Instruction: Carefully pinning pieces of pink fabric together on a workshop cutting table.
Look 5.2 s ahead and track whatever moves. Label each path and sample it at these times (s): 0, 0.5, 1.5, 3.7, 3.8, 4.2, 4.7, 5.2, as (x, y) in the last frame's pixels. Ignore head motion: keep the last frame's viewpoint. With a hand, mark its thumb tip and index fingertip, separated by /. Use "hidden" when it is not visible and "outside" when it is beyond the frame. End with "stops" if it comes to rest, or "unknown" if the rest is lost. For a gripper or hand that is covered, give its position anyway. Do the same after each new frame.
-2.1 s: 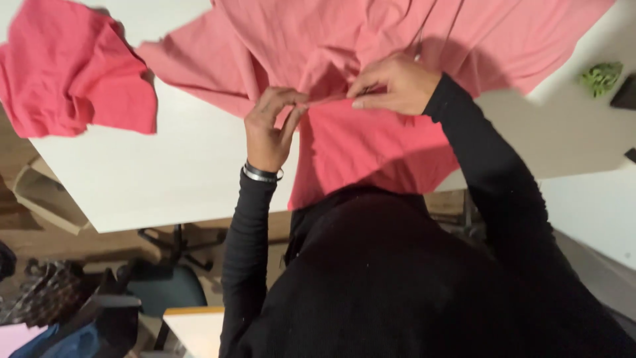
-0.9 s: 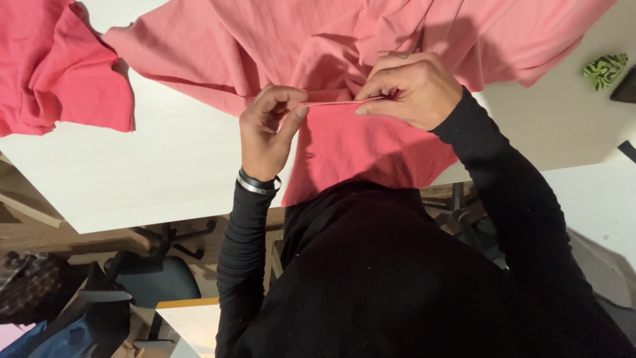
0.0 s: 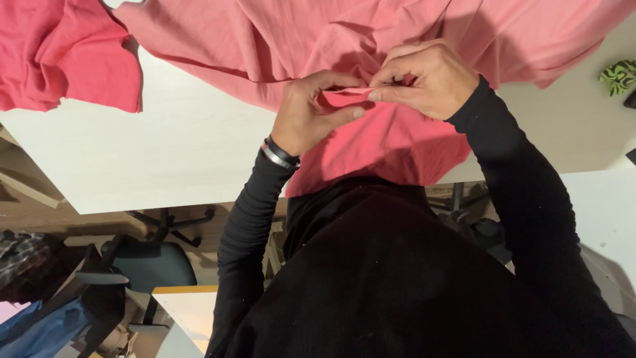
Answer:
bright pink fabric piece: (376, 145) (376, 142) (403, 145) (424, 126) (423, 129) (430, 118) (442, 122) (442, 119)
large light pink fabric: (348, 36) (349, 37) (398, 33) outside outside (436, 9) (424, 9) (430, 10)
sewing pin: hidden hidden hidden hidden hidden (395, 92) (384, 86) (361, 82)
left hand: (359, 113)/(355, 81) (347, 103)/(346, 92) (340, 97)/(338, 88) (336, 85)/(333, 76) (339, 83)/(337, 79) (345, 75)/(342, 65) (344, 80)/(340, 72) (350, 88)/(348, 74)

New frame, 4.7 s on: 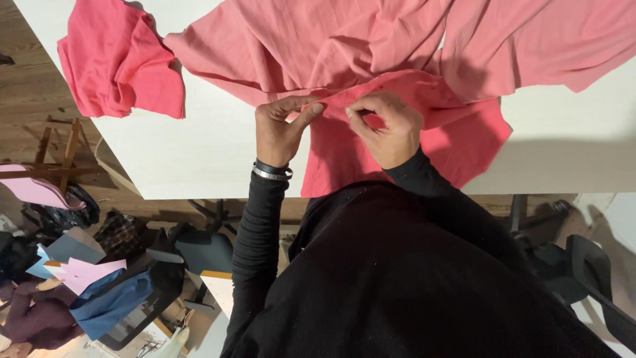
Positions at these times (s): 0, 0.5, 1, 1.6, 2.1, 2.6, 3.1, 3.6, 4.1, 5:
bright pink fabric piece: (417, 137) (412, 135) (407, 135) (411, 135) (395, 137) (428, 138) (463, 128) (415, 127) stops
large light pink fabric: (378, 40) (378, 40) (371, 42) (377, 41) (378, 39) (354, 31) (349, 28) (347, 25) (358, 27) (368, 19)
sewing pin: (346, 109) (331, 108) (328, 104) (333, 100) hidden hidden hidden hidden hidden hidden
left hand: (319, 107)/(317, 100) (322, 113)/(321, 102) (317, 114)/(320, 106) (320, 110)/(324, 102) (308, 107)/(310, 99) (412, 79)/(419, 57) (416, 62)/(413, 51) (401, 52)/(397, 46) (400, 53)/(396, 56) (418, 58)/(412, 52)
right hand: (351, 110)/(357, 106) (337, 109)/(344, 103) (338, 101)/(349, 97) (343, 98)/(353, 95) (379, 121)/(384, 111) (497, 123)/(518, 118) (583, 91)/(598, 91) (449, 71)/(462, 53) (434, 50)/(440, 43) (464, 57)/(482, 41)

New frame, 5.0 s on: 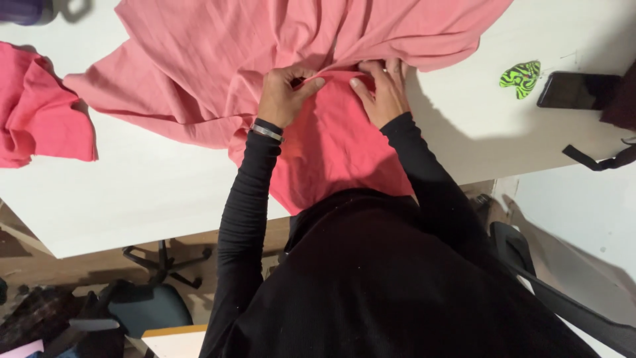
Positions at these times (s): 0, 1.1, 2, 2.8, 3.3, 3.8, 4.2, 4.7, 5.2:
bright pink fabric piece: (333, 141) (335, 148) (336, 142) (351, 146) (355, 137) (353, 143) (358, 142) stops
large light pink fabric: (268, 50) (265, 55) (270, 52) (266, 53) (263, 49) (258, 59) stops
left hand: (321, 83)/(316, 77) (318, 85)/(318, 79) (318, 86)/(319, 80) (325, 81)/(321, 81) (339, 67)/(337, 68) (338, 91)/(333, 80) (349, 92)/(344, 68) (347, 81)/(342, 77) (345, 80)/(341, 75)
right hand: (362, 80)/(373, 65) (362, 95)/(366, 80) (360, 80)/(366, 61) (388, 79)/(391, 75) (395, 61)/(396, 62) (382, 88)/(391, 78) (380, 87)/(390, 83) (374, 96)/(383, 75) (383, 88)/(387, 80)

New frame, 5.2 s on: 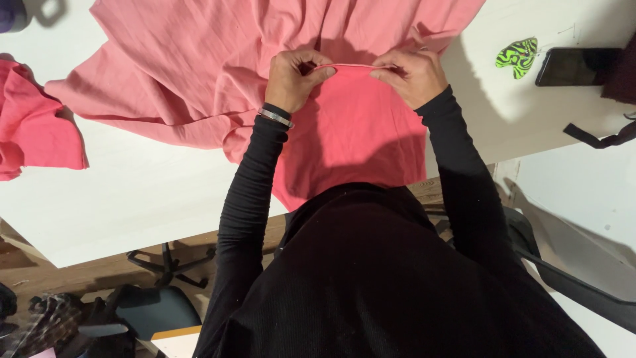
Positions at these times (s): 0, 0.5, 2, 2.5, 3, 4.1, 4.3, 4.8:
bright pink fabric piece: (353, 131) (354, 132) (376, 139) (376, 138) (370, 137) (364, 136) stops
large light pink fabric: (243, 55) (245, 55) (316, 21) (315, 26) (277, 33) (283, 36) (286, 36) (278, 38)
left hand: (333, 69)/(330, 64) (331, 77)/(323, 61) (372, 71)/(368, 59) (369, 75)/(363, 64) (365, 73)/(361, 63) (371, 69)/(368, 59) (367, 73)/(362, 55) (363, 77)/(362, 62)
right hand: (373, 75)/(378, 66) (379, 70)/(385, 66) (580, 79)/(588, 82) unknown

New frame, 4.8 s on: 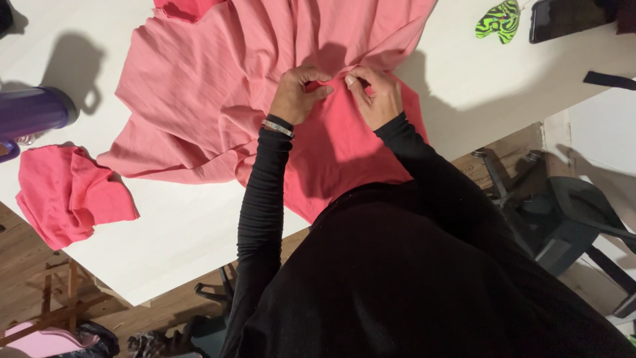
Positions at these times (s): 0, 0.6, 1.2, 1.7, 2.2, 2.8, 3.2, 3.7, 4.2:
bright pink fabric piece: (343, 144) (349, 136) (356, 140) (360, 136) (360, 133) (370, 136) (371, 140) stops
large light pink fabric: (243, 85) (247, 74) (251, 69) (252, 68) (239, 75) (247, 82) (247, 81) (253, 81) (258, 80)
left hand: (332, 91)/(327, 78) (324, 91)/(325, 80) (323, 89)/(325, 80) (324, 88)/(326, 78) (328, 78)/(330, 72) (368, 89)/(365, 55) (363, 91)/(361, 78) stops
right hand: (349, 78)/(351, 74) (381, 85)/(388, 67) (399, 64)/(400, 59) (377, 54)/(379, 37) (405, 51)/(402, 45) (403, 64)/(398, 57) (405, 96)/(408, 75) (398, 86)/(408, 75) (392, 83)/(394, 66)

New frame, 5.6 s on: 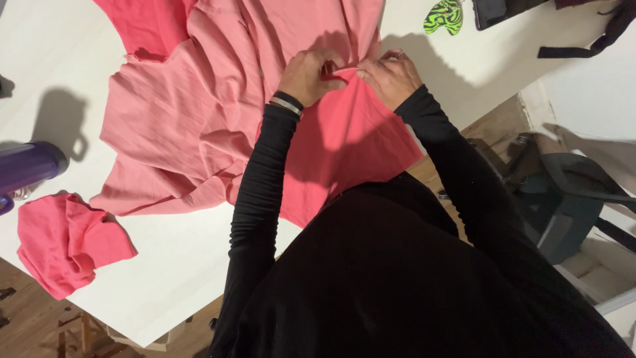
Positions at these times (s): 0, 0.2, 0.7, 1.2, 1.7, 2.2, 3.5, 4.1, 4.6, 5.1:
bright pink fabric piece: (346, 137) (345, 136) (349, 137) (350, 137) (352, 142) (357, 142) (367, 147) (367, 140) (350, 150) (354, 147)
large light pink fabric: (219, 104) (220, 101) (228, 96) (228, 96) (241, 86) (243, 83) (254, 64) (252, 65) (249, 81) (251, 81)
left hand: (343, 85)/(337, 60) (340, 79)/(336, 70) (347, 75)/(337, 69) (344, 80)/(337, 71) (347, 80)/(341, 71) (351, 84)/(341, 74) (356, 79)/(348, 75) stops
right hand: (360, 71)/(364, 67) (362, 72)/(368, 67) (361, 73)/(364, 66) (362, 75)/(365, 70) (362, 77)/(367, 72) (371, 75)/(372, 70) outside/(528, 2) unknown

